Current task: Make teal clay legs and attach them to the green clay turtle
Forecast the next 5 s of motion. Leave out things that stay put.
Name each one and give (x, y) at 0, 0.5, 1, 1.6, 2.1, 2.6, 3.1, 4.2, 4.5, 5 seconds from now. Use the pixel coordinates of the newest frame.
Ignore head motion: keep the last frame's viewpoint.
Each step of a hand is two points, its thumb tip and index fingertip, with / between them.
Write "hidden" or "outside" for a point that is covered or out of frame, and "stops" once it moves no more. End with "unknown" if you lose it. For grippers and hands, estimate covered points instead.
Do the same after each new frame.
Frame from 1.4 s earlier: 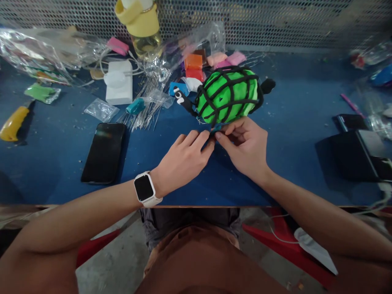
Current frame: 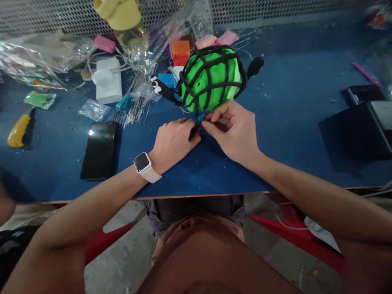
green and black clay turtle with teal legs: (211, 80) (212, 79) (212, 79) (210, 80) (209, 80) (210, 80) (209, 77) (208, 81) (205, 84) (205, 86)
left hand: (193, 131)/(191, 135) (195, 128)/(191, 136) (196, 127)/(193, 130) (195, 125)/(190, 134) (199, 119)/(190, 127) (199, 119)/(191, 123) (199, 113)/(188, 118) (204, 117)/(193, 133) (203, 125)/(196, 133) (200, 126)/(196, 135)
right hand: (196, 124)/(212, 122) (197, 124)/(210, 119) (198, 124)/(210, 121) (199, 132)/(209, 125) (200, 130)/(208, 126) (201, 131)/(206, 125) (199, 134)/(202, 126) (201, 134)/(205, 128) (202, 134)/(209, 131) (201, 135)/(209, 133)

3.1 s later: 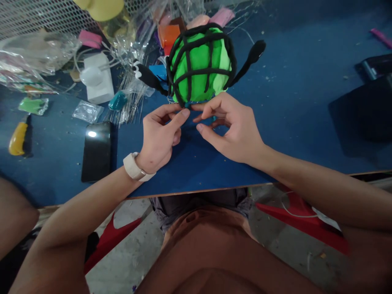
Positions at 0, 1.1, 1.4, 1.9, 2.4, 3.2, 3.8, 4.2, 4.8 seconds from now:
green and black clay turtle with teal legs: (200, 65) (199, 69) (197, 72) (196, 75) (195, 72) (192, 69) (186, 56) (186, 58) (188, 58)
left hand: (194, 106)/(182, 112) (199, 109)/(189, 128) (199, 118)/(193, 128) (196, 120)/(192, 129) (193, 116)/(185, 130) (193, 108)/(177, 129) (180, 94)/(175, 102) (176, 88)/(170, 100) (183, 94)/(176, 103)
right hand: (195, 128)/(197, 119) (196, 129)/(201, 121) (198, 128)/(205, 124) (197, 129)/(205, 126) (197, 128)/(203, 126) (202, 113)/(216, 112) (193, 98)/(200, 103) (192, 106)/(197, 110) (194, 106)/(198, 108)

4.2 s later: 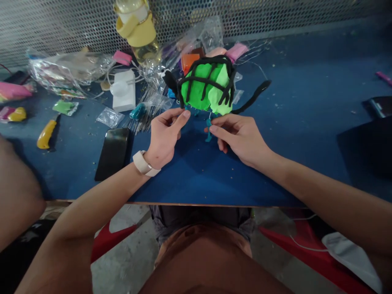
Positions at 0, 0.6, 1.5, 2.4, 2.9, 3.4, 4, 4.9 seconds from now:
green and black clay turtle with teal legs: (206, 85) (208, 85) (208, 88) (202, 85) (221, 33) (209, 53) (203, 58) (206, 56)
left hand: (194, 108)/(186, 116) (200, 113)/(191, 119) (203, 118)/(192, 129) (199, 115)/(190, 124) (202, 61)/(184, 69) (178, 67)/(190, 87) (199, 88)/(192, 91) (190, 72)/(192, 86)
right hand: (207, 125)/(210, 128) (209, 126)/(211, 126) (218, 119)/(235, 76) unknown

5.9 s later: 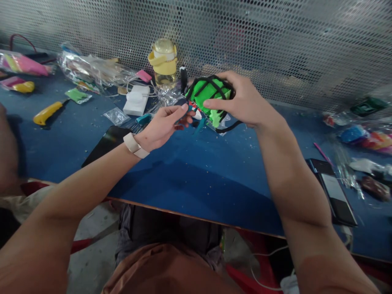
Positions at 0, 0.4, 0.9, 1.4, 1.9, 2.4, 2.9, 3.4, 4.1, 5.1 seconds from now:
green and black clay turtle with teal legs: (210, 99) (208, 99) (207, 101) (206, 101) (207, 101) (208, 102) (209, 101) (215, 97) (227, 93) (214, 112)
left hand: (191, 101)/(190, 118) (189, 102)/(192, 115) (190, 105)/(193, 117) (191, 105)/(192, 120) (193, 106)/(191, 122) (193, 107)/(191, 121) (193, 106)/(192, 119) (193, 106)/(194, 118) (195, 122)/(193, 123) (186, 135)/(189, 138)
right hand: (198, 105)/(203, 78) (197, 106)/(202, 79) (195, 108)/(203, 82) (195, 110)/(202, 82) (195, 109)/(199, 81) (194, 110)/(202, 82) (196, 110)/(201, 81) (205, 110)/(204, 74) (213, 108)/(216, 71) (206, 126)/(199, 94)

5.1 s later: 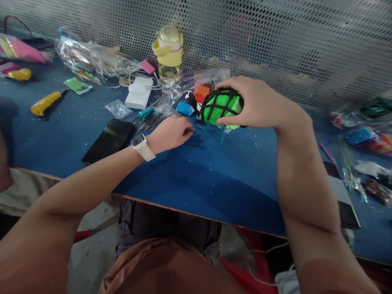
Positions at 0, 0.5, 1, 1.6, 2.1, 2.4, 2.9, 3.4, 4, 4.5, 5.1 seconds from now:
green and black clay turtle with teal legs: (222, 108) (222, 113) (224, 118) (227, 117) (226, 116) stops
left hand: (190, 132)/(193, 135) (190, 138)/(189, 140) (195, 146)/(198, 142) (195, 147)/(199, 140) (195, 147)/(198, 138) (195, 147)/(200, 136) stops
right hand: (213, 122)/(207, 87) (220, 131)/(212, 99) (221, 137)/(208, 100) (224, 137)/(215, 93) (221, 137)/(212, 96) (221, 138)/(210, 97) (220, 137)/(211, 100) (217, 138)/(210, 99) (218, 134)/(211, 99) (220, 132)/(211, 91) (220, 133)/(210, 90)

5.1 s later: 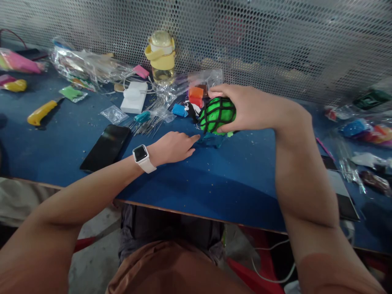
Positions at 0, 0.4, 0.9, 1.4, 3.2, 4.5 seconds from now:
green and black clay turtle with teal legs: (217, 115) (217, 116) (218, 117) (220, 118) (224, 125) (230, 131)
left hand: (192, 148)/(199, 135) (193, 148)/(199, 136) (192, 148)/(198, 136) (193, 148)/(197, 138) (177, 129)/(177, 131) (178, 131)/(180, 130)
right hand: (215, 133)/(203, 91) (214, 139)/(204, 97) (214, 138)/(202, 99) (221, 137)/(206, 104) (226, 143)/(210, 107) (232, 105)/(239, 105)

